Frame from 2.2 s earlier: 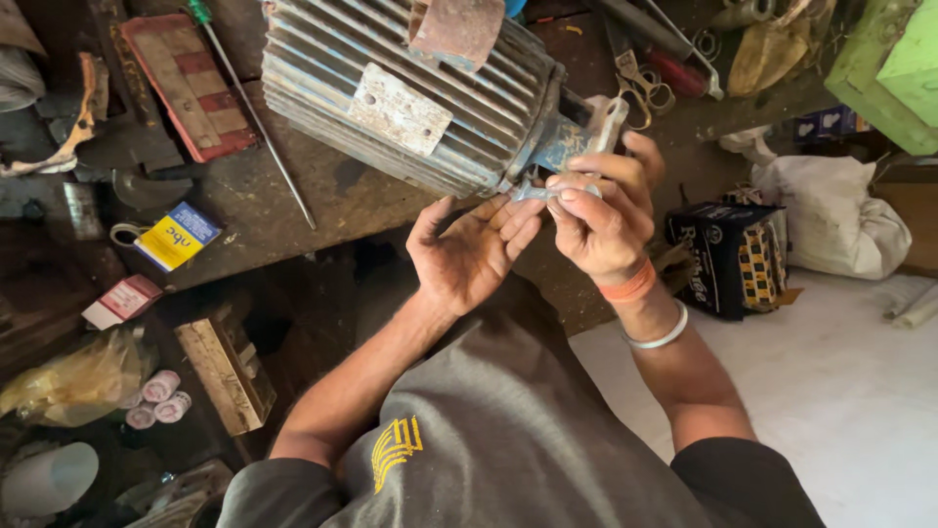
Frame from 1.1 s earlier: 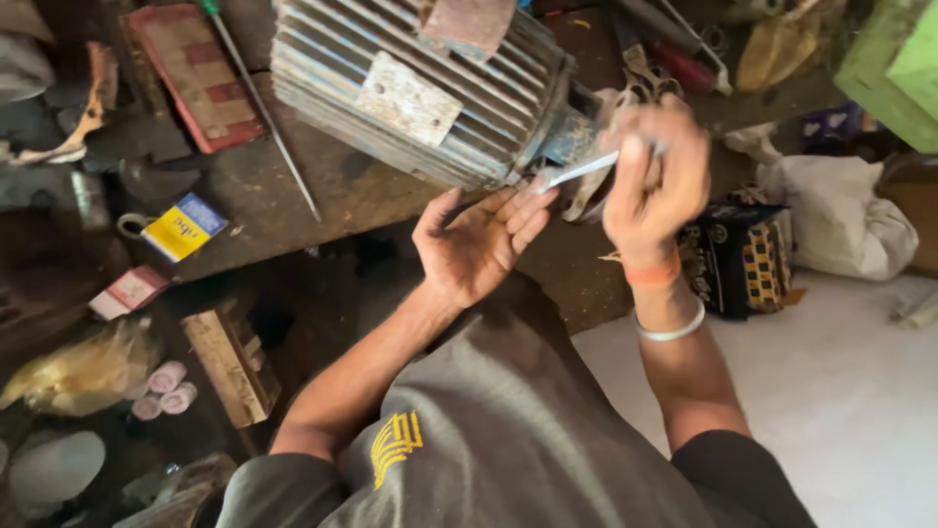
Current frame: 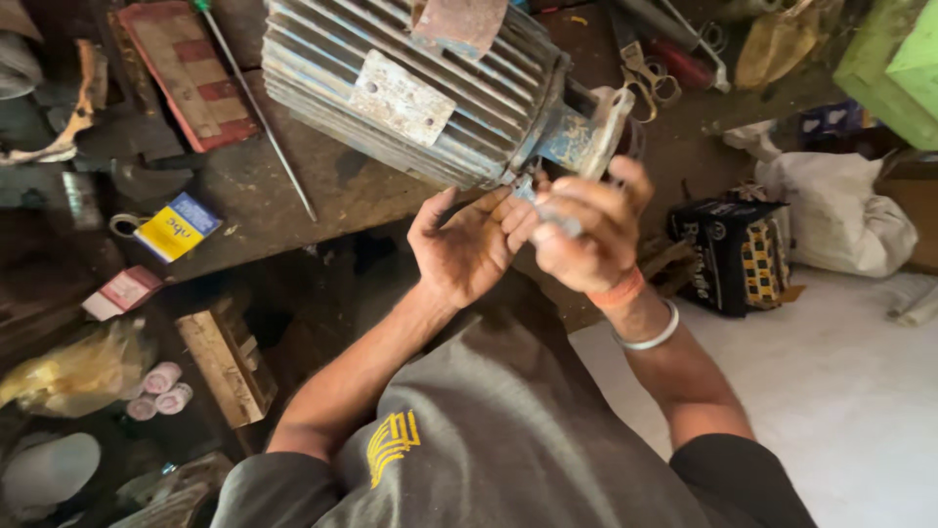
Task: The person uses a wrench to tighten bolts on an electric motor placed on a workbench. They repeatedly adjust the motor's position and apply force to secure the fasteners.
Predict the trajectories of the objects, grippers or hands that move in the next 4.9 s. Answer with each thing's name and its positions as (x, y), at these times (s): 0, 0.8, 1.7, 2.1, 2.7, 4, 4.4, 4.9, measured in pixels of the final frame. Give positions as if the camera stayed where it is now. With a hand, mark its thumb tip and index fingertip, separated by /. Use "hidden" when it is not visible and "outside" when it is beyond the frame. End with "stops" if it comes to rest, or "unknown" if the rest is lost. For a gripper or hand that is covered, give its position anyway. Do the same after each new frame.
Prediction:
silver open-ended wrench: (548, 210) (559, 219) (606, 296) (560, 265) (525, 240) (522, 231) (529, 262) (512, 229)
finned electric motor: (435, 78) (435, 78) (515, 103) (524, 108) (506, 86) (473, 82) stops
left hand: (444, 187)/(524, 180) (451, 189)/(529, 185) (573, 115)/(585, 58) (572, 110)/(592, 55) (566, 88)/(572, 26) (507, 216)/(552, 200) (511, 212)/(558, 199) (526, 210)/(559, 196)
right hand: (529, 218)/(540, 232) (546, 202)/(570, 209) (601, 324)/(601, 293) (550, 260)/(576, 224) (515, 237)/(541, 206) (521, 222)/(527, 195) (535, 260)/(540, 222) (506, 228)/(517, 199)

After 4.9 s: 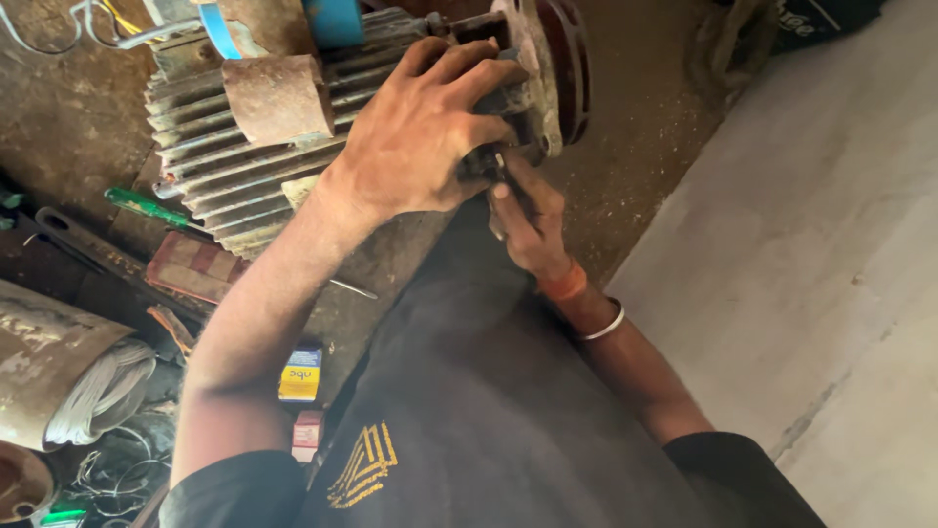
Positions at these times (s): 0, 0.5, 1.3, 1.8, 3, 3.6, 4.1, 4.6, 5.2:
silver open-ended wrench: (511, 188) (499, 208) (514, 192) (509, 200) (514, 207) (536, 204) (541, 112) (516, 186) (511, 201)
left hand: (482, 178)/(502, 141) (473, 176)/(509, 133) (480, 174)/(499, 139) (482, 181)/(497, 140) (474, 178)/(492, 135) (475, 174)/(492, 131) (479, 172)/(500, 111) (468, 166)/(487, 129) (481, 178)/(490, 136)
right hand: (502, 193)/(498, 154) (500, 237)/(469, 187) (501, 189)/(503, 149) (505, 216)/(504, 163) (497, 214)/(507, 203) (512, 199)/(517, 191) (516, 130)/(514, 130) (483, 182)/(492, 175) (494, 211)/(497, 201)

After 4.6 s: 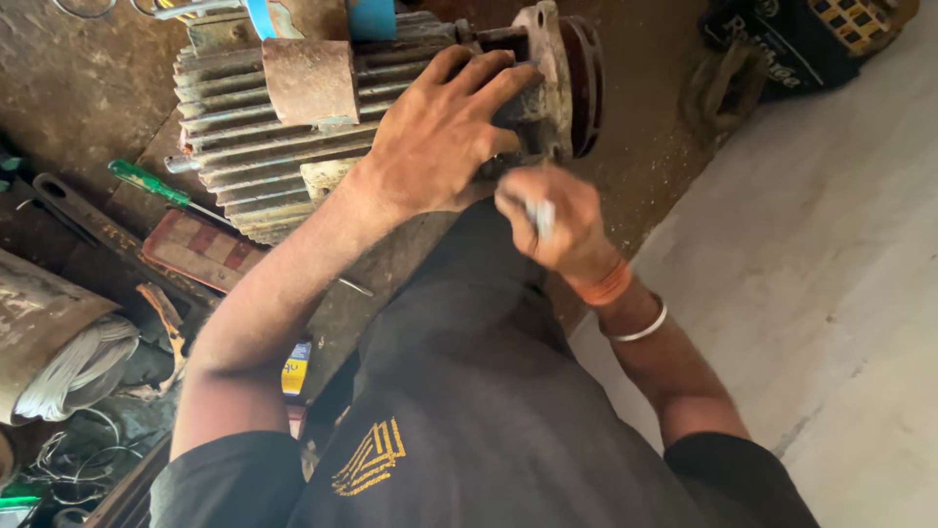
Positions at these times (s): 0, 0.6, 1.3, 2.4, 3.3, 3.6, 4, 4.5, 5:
silver open-ended wrench: (532, 201) (521, 216) (539, 221) (556, 159) (553, 158) (548, 227) (525, 229) (575, 180) (531, 235)
left hand: (485, 179)/(506, 146) (495, 191)/(509, 153) (488, 195)/(508, 158) (487, 183)/(525, 137) (481, 184)/(506, 141) (497, 181)/(509, 146) (479, 187)/(509, 158) (502, 184)/(516, 141) (487, 184)/(512, 152)
right hand: (499, 194)/(511, 188) (503, 224)/(509, 214) (511, 214)/(519, 201) (523, 160)/(524, 162) (526, 159)/(538, 157) (534, 213)/(532, 203) (517, 222)/(523, 205) (545, 163)/(540, 163) (518, 227)/(526, 205)

